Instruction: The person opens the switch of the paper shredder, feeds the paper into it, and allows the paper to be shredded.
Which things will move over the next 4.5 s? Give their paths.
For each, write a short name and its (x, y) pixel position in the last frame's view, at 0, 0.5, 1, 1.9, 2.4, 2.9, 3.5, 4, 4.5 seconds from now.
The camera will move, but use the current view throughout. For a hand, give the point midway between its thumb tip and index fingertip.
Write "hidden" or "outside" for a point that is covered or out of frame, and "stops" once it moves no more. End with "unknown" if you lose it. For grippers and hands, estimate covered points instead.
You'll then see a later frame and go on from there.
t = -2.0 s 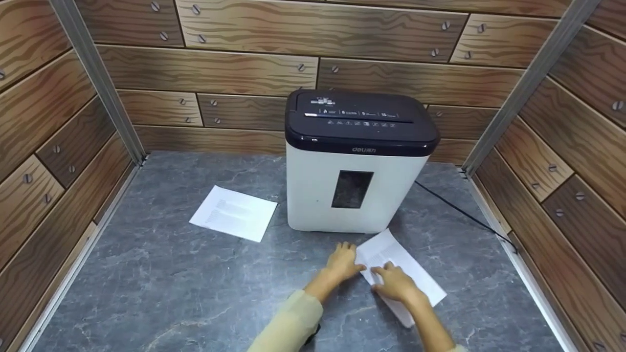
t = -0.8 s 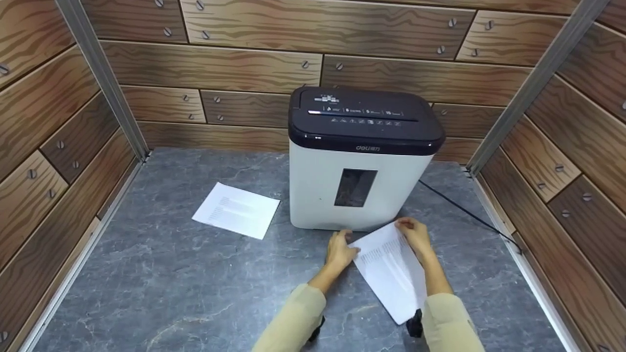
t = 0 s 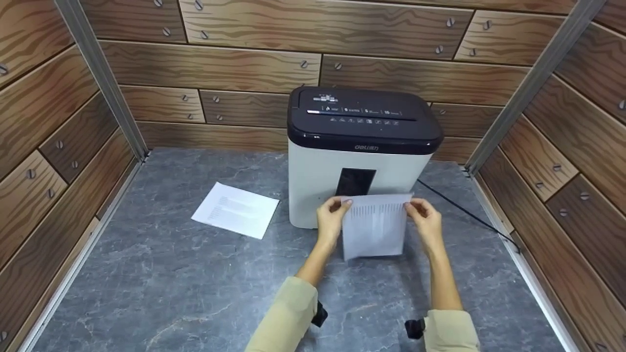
white printed paper sheet: (375, 226) (373, 210) (371, 206) (382, 141) (390, 116) (391, 116) (392, 111) stops
left hand: (358, 205) (349, 199) (348, 195) (349, 127) (345, 110) (345, 114) (350, 112) (344, 111) (346, 108)
right hand: (413, 207) (417, 201) (412, 202) (441, 132) (439, 119) (431, 121) (430, 117) (421, 121) (411, 122)

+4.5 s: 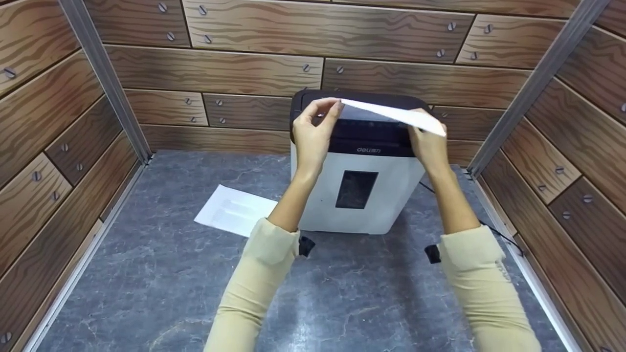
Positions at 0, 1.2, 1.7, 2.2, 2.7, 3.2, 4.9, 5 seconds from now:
white printed paper sheet: (389, 114) (379, 120) (369, 117) (369, 117) (369, 117) hidden hidden hidden
left hand: (348, 111) (345, 123) (342, 136) (345, 146) unknown
right hand: (413, 125) (419, 129) (418, 143) (411, 150) stops

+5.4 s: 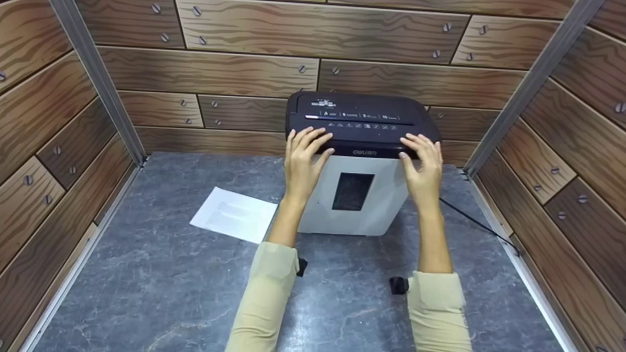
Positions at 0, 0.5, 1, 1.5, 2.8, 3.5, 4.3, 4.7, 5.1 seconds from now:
white printed paper sheet: (234, 215) (234, 215) (234, 215) (234, 215) (244, 245) (271, 262) (288, 245) (298, 242) (307, 241)
right hand: (407, 152) (408, 152) (408, 153) (399, 170) (288, 270) (307, 282) (340, 248) (342, 250) (353, 243)

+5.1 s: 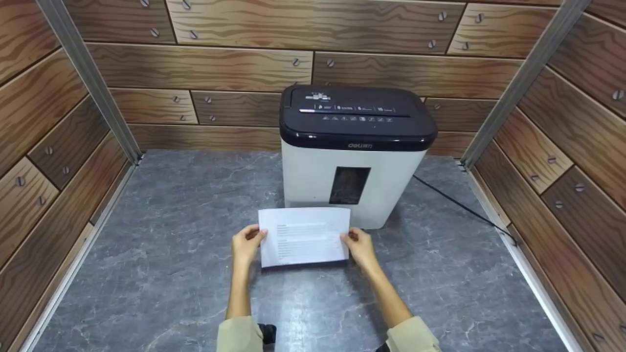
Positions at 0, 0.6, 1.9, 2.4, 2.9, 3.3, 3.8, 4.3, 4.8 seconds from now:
white printed paper sheet: (304, 236) (317, 216) (365, 159) (381, 103) (378, 96) (374, 105) (372, 104) (371, 110) (375, 103)
left hand: (274, 232) (284, 221) (308, 163) (319, 112) (323, 106) (320, 109) (322, 114) stops
right hand: (351, 237) (371, 220) (437, 163) (467, 107) (455, 103) (442, 108) (435, 112) stops

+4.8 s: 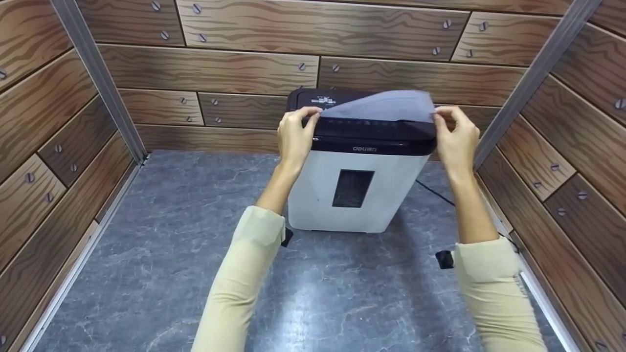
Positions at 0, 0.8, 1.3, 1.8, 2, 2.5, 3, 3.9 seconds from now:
left hand: (329, 119) (335, 144) (335, 144) unknown
right hand: (440, 119) (413, 147) stops

